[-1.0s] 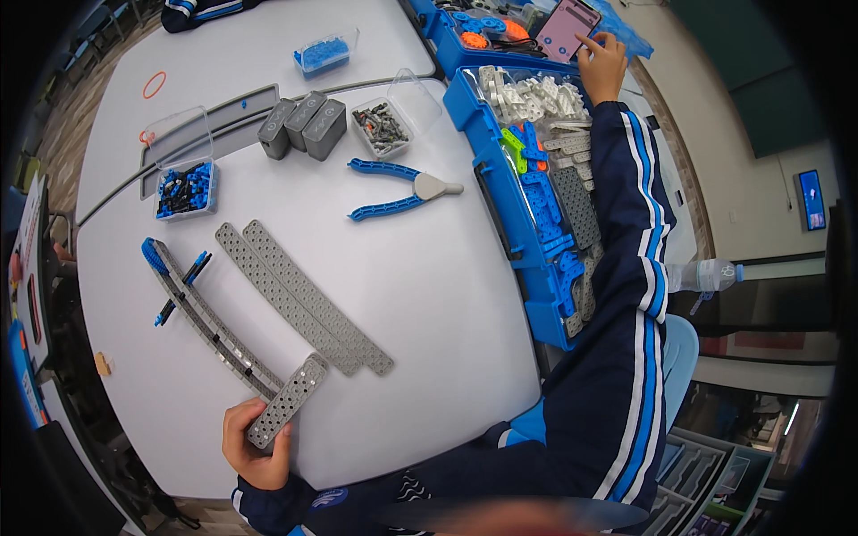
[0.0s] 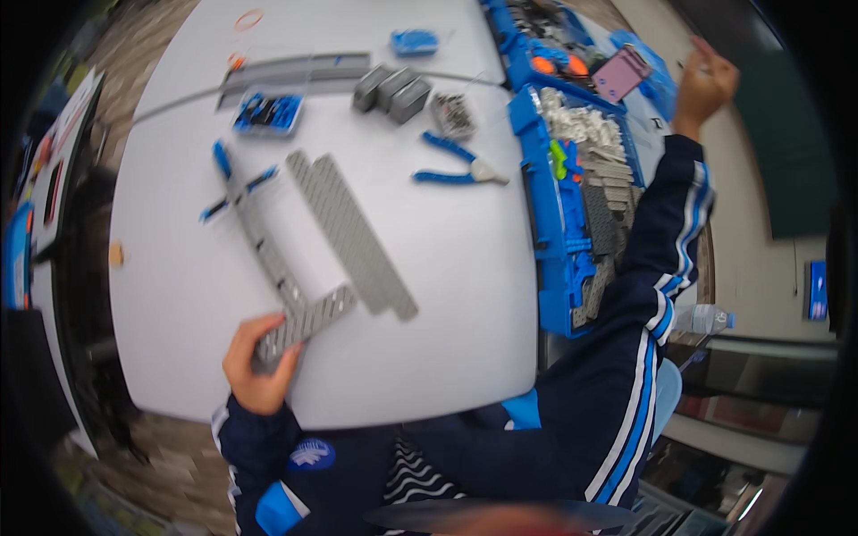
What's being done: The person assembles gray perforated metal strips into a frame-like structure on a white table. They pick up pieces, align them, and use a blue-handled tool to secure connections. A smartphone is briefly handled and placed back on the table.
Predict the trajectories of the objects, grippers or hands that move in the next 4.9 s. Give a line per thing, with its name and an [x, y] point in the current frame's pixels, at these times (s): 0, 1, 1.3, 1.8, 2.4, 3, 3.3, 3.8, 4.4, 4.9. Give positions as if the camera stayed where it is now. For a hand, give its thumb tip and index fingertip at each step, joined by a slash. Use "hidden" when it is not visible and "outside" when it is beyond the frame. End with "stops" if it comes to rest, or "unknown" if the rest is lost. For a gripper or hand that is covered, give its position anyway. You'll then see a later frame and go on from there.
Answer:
gray beam assembly with blue gear: [268, 257] [277, 314] [321, 340] [325, 344] [330, 323] [298, 317] [295, 317] [298, 317] [297, 318] [284, 352]
long gray perforated strip: [365, 237] [437, 252] [450, 231] [461, 215] [468, 283] [313, 340] [303, 340] [305, 344] [313, 346] [314, 345]
left hand: [291, 347]/[276, 321] [333, 389]/[312, 360] [266, 352]/[229, 290] [251, 379]/[244, 353] [219, 356]/[233, 342] [211, 330]/[230, 323] [208, 327]/[229, 326] [210, 329]/[230, 324] [209, 329]/[229, 327] [208, 359]/[192, 316]
right hand: [693, 49]/[691, 35] [423, 247]/[429, 229] [451, 233]/[455, 211] [465, 236]/[466, 202] [460, 303]/[474, 262] [337, 346]/[297, 326] [312, 345]/[276, 328] [305, 352]/[278, 334] stops

